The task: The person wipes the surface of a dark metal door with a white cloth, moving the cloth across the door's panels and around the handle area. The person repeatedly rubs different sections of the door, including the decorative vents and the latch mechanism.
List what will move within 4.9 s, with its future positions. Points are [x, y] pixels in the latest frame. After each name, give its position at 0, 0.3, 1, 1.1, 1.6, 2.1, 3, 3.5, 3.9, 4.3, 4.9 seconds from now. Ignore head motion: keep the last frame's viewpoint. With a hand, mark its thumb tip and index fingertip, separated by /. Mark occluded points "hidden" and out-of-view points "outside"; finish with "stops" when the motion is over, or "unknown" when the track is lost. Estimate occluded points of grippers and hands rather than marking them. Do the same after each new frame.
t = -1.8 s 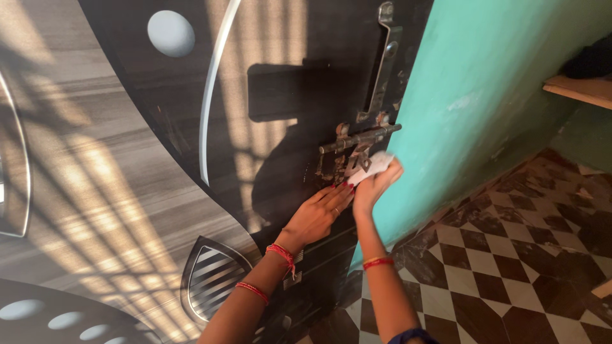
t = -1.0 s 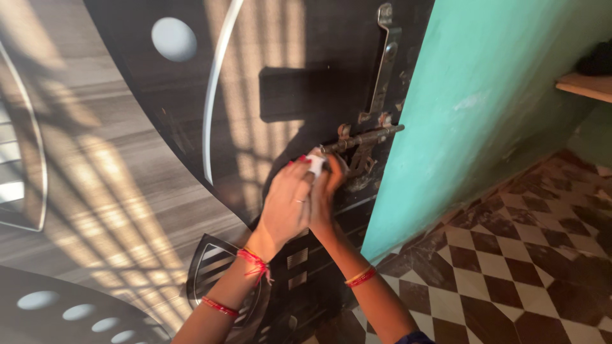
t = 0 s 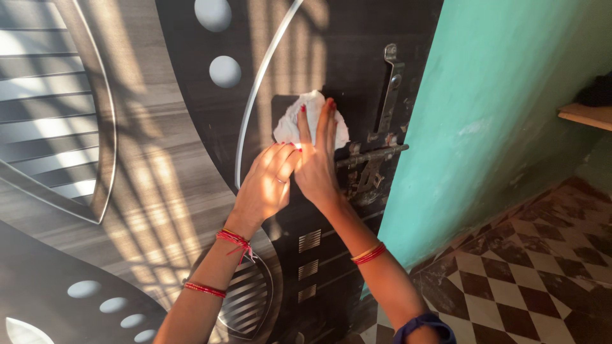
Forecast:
white cloth: [311, 122] [351, 83] [305, 115] [291, 152] [306, 139] [297, 94] [406, 118] [360, 108] [310, 114] [304, 102] [283, 134]
left hand: [289, 177]/[302, 151] [287, 177]/[301, 153] [286, 181]/[293, 162] [289, 186]/[295, 168] [290, 183]/[302, 165] [289, 185]/[302, 169] [287, 179]/[301, 160] [288, 182]/[299, 161] [287, 182]/[298, 162] [284, 182]/[294, 161] [282, 157]/[276, 143]
right hand: [296, 139]/[306, 102] [326, 98]/[351, 63] [286, 137]/[303, 102] [273, 182]/[282, 147] [296, 158]/[305, 130] [288, 128]/[285, 92] [394, 129]/[412, 107] [337, 127]/[347, 98] [305, 141]/[298, 117] [305, 124]/[311, 87] [283, 151]/[278, 124]

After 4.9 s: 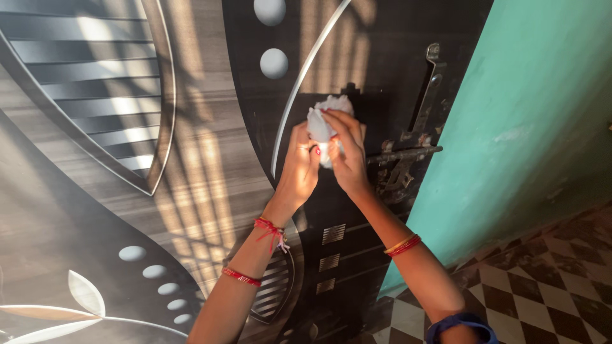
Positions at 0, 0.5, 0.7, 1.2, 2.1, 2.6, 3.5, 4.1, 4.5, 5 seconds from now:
white cloth: [328, 127] [319, 104] [382, 42] [221, 119] [99, 97] outside [169, 96] [74, 131] outside [38, 164]
left hand: [325, 148]/[322, 134] [291, 139]/[291, 132] [234, 173]/[236, 164] [197, 172]/[200, 171] [117, 180]/[117, 174] [95, 190]/[86, 182] [114, 187]/[108, 179] [120, 123]/[83, 82] outside [81, 181]/[94, 146]
right hand: [326, 142]/[324, 117] [306, 118]/[308, 95] [361, 51]/[390, 16] [222, 152]/[191, 135] [98, 96]/[61, 65] outside [142, 123]/[118, 89] [160, 149]/[133, 127] [165, 153]/[137, 137] [164, 152]/[136, 137]

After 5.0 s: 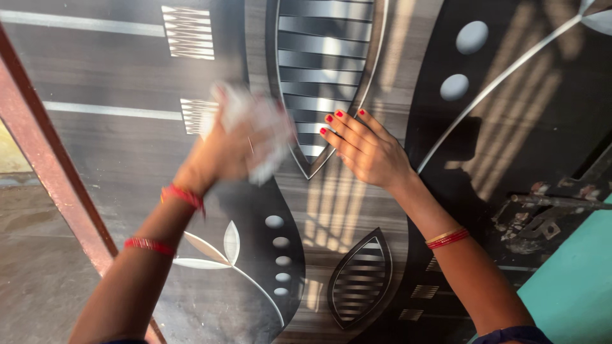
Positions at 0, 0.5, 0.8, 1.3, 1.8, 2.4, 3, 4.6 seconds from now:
white cloth: [249, 132] [276, 35] [337, 95] [202, 150] [278, 159] [339, 125] [425, 79] [287, 46]
left hand: [268, 152]/[286, 128] [305, 29]/[297, 33] [349, 122]/[381, 92] [235, 153]/[213, 120] [300, 170]/[298, 151] [372, 140]/[369, 105] [329, 139]/[330, 113] [256, 143]/[242, 121]
right hand: [338, 147]/[324, 130] [348, 144]/[336, 129] [353, 143]/[344, 129] [357, 138]/[350, 122] [358, 138]/[352, 126] [383, 125]/[381, 110] [401, 89]/[409, 59] [270, 63]/[250, 23]

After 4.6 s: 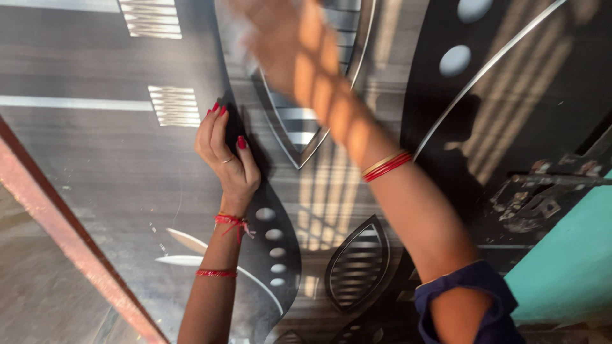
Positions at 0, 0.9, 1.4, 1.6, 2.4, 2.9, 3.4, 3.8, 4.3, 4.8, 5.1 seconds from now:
white cloth: [268, 24] [346, 81] [400, 119] [475, 121] [317, 131] [203, 101] [357, 130] [335, 216] [297, 146] [176, 115] [285, 144]
left hand: [239, 137]/[222, 113] [249, 141]/[241, 117] [248, 140]/[244, 116] [250, 141]/[244, 117] [247, 141]/[239, 118] [230, 143]/[211, 121] [236, 144]/[221, 122] [263, 155]/[250, 134] [323, 161]/[304, 119] [201, 99]/[144, 68] [311, 150]/[300, 106]
right hand: [249, 44]/outside [317, 103]/[313, 70] [378, 140]/[374, 111] [442, 138]/[468, 108] [331, 104]/[310, 94] [216, 130]/[198, 108] [331, 153]/[332, 123] [328, 229]/[309, 213] [312, 170]/[306, 136] [318, 167]/[297, 148] [322, 172]/[304, 151]

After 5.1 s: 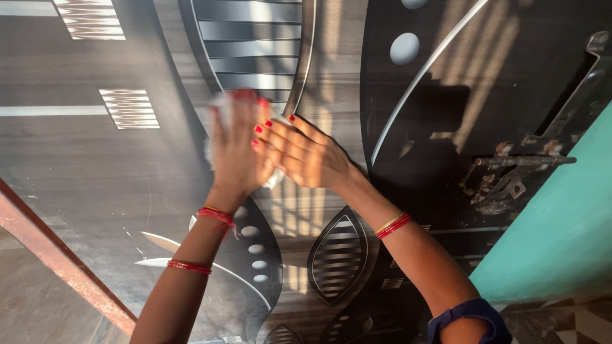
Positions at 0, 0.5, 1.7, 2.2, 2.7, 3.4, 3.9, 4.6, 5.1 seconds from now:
white cloth: [246, 137] [168, 60] [378, 101] [371, 27] [178, 5] [172, 157] [256, 198] [348, 88] [378, 49]
left hand: [274, 141]/[258, 98] [225, 81]/outside [396, 137]/[427, 71] [366, 59]/outside outside [200, 144]/[138, 124] [278, 189]/[252, 160] [372, 102]/[373, 38] [404, 68]/[391, 7]
right hand: [282, 161]/[259, 142] [233, 110]/[207, 68] [381, 154]/[395, 128] [359, 69]/[390, 29] [190, 13]/outside [221, 169]/[197, 140] [296, 207]/[285, 186] [361, 129]/[382, 94] [384, 109]/[426, 60]

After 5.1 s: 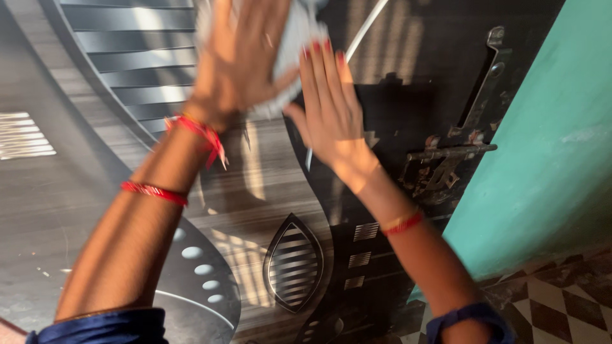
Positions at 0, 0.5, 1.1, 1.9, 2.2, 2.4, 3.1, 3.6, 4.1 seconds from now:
white cloth: [263, 48] [295, 28] [425, 37] [296, 94] [195, 68] [209, 135] [287, 80] [339, 155] [402, 96]
left hand: [296, 64]/[269, 5] [314, 8]/[288, 14] [437, 59]/[453, 2] [328, 129]/[330, 79] [247, 96]/[220, 39] [244, 147]/[223, 113] [314, 113]/[319, 67] [341, 187]/[368, 160] [407, 136]/[430, 101]
right hand: [283, 106]/[307, 53] [314, 45]/[332, 9] [424, 78]/[454, 38] [325, 131]/[336, 98] [256, 97]/[239, 56] [252, 156]/[243, 126] [317, 144]/[325, 97] [331, 206]/[360, 171] [393, 141]/[416, 113]

